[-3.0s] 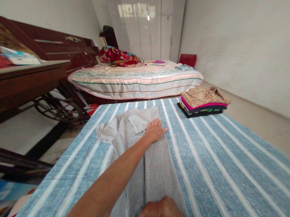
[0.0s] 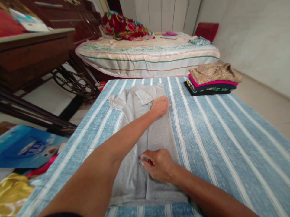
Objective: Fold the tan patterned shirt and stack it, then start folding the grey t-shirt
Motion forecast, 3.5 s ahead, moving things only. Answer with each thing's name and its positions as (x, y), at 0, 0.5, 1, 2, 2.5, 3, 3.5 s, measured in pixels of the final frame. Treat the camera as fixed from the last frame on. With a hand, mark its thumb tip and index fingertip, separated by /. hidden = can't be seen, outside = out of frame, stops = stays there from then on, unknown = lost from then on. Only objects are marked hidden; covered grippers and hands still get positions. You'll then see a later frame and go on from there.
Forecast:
grey t-shirt: (145, 130) (145, 132) (143, 135) (141, 136) stops
left hand: (171, 105)/(169, 101) (148, 151)/(148, 145) (151, 178)/(148, 158) (150, 184)/(147, 164) (149, 186)/(148, 170) (173, 184)/(167, 164) (174, 186)/(169, 162)
right hand: (145, 161)/(143, 162) (173, 125)/(168, 121) (164, 125)/(162, 117) (151, 147)/(154, 133) (147, 159)/(149, 142) (149, 124)/(154, 113) (149, 124)/(153, 114)

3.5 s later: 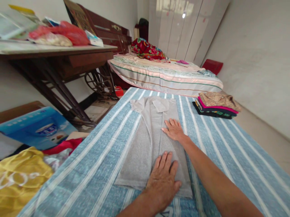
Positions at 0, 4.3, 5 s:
grey t-shirt: (155, 137) (162, 133) (158, 126)
right hand: (162, 129)/(166, 121) (155, 95)/(157, 94) (166, 103)/(166, 104)

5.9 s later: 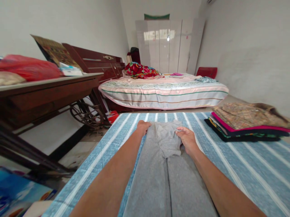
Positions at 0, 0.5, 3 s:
left hand: (152, 125)/(150, 126) (155, 123)/(152, 120) (151, 122)/(150, 123)

